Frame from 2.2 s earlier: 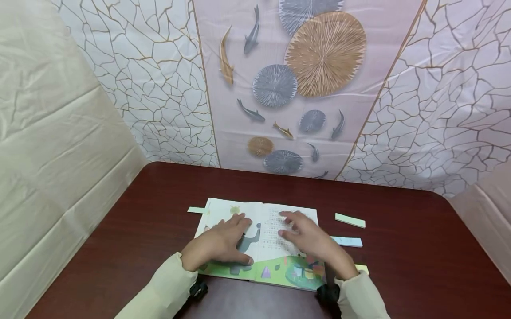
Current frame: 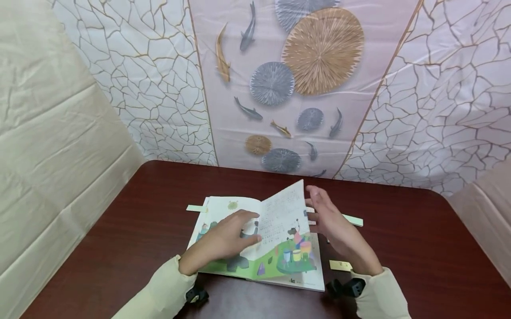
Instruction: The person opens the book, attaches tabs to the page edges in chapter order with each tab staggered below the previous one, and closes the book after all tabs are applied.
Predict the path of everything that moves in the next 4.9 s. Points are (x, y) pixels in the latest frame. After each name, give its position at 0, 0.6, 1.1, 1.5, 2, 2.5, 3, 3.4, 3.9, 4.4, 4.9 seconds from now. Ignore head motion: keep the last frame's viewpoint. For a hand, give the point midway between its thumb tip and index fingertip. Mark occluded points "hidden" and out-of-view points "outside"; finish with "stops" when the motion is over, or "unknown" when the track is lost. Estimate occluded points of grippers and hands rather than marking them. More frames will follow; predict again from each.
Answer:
left hand: (265, 225) (247, 191) (233, 200) (218, 215) (211, 223) (245, 229) (250, 237) stops
right hand: (311, 188) (262, 212) (247, 231) (247, 242) (253, 250) (253, 250) (263, 238) (303, 217) (310, 218) (307, 221) (307, 224)

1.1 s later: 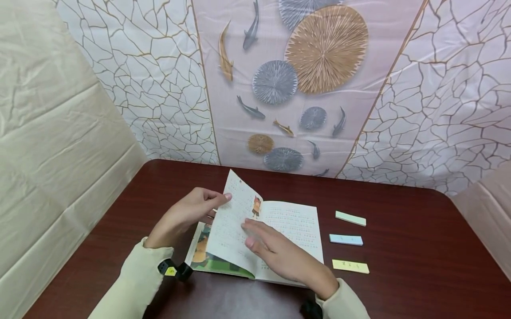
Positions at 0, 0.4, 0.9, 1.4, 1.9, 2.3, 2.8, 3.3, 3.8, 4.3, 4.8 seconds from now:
left hand: (236, 199) (221, 214) (213, 222) (247, 228) (252, 236) (252, 236) (253, 236) (253, 235) (253, 236) (253, 236) (257, 240)
right hand: (250, 230) (250, 241) (256, 249) (255, 250) (265, 237) (306, 216) (313, 218) (310, 221) (310, 223) (317, 203) (313, 199)

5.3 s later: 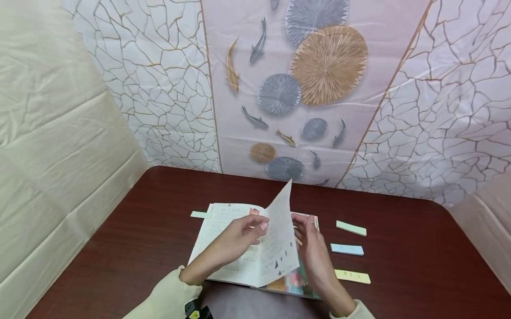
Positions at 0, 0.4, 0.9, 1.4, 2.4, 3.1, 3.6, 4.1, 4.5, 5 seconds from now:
left hand: (273, 222) (262, 208) (248, 212) (228, 221) (254, 246) (254, 247) (254, 247) (253, 247) (259, 240) (254, 203)
right hand: (303, 212) (277, 225) (257, 242) (253, 261) (259, 259) (309, 226) (310, 231) (313, 220) (319, 201) (278, 217)

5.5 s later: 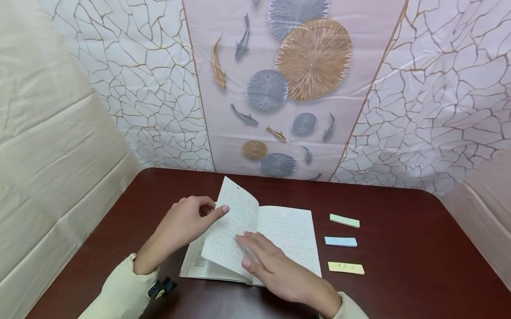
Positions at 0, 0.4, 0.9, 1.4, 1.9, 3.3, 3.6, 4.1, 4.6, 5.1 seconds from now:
left hand: (230, 211) (208, 223) (205, 235) (236, 235) (254, 246) (252, 246) (252, 246) (251, 229) (248, 198) (240, 216)
right hand: (245, 247) (245, 256) (248, 263) (249, 262) (253, 259) (304, 227) (304, 225) (307, 196) (263, 228) (251, 246)

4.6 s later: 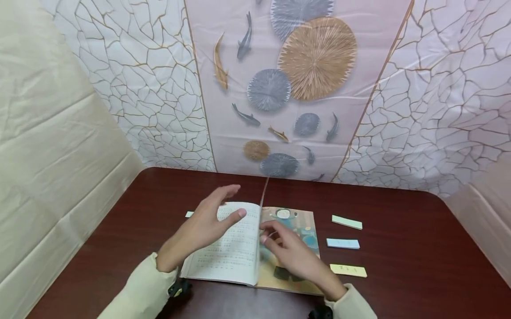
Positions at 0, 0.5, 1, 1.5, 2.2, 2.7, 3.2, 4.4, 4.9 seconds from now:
left hand: (249, 198) (241, 217) (234, 235) (243, 244) (252, 246) (251, 248) unknown
right hand: (265, 229) (253, 248) (252, 259) (252, 261) (253, 259) (296, 227) (304, 228) (294, 213) (260, 249)

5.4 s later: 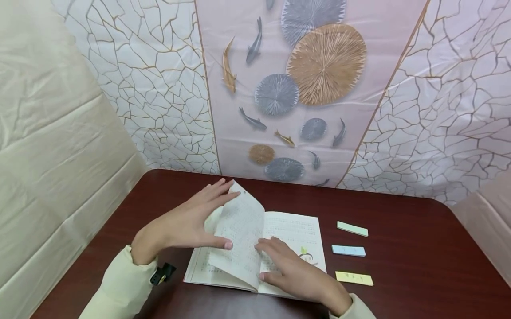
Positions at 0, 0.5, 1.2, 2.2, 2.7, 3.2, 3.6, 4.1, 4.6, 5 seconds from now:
left hand: (242, 216) (250, 242) (254, 249) (254, 242) (255, 242) (251, 226) (246, 194) (243, 230) (241, 251) (247, 253)
right hand: (261, 258) (258, 263) (299, 229) (310, 224) (310, 213) (275, 241) (264, 252) (261, 259) (262, 262) (281, 240)

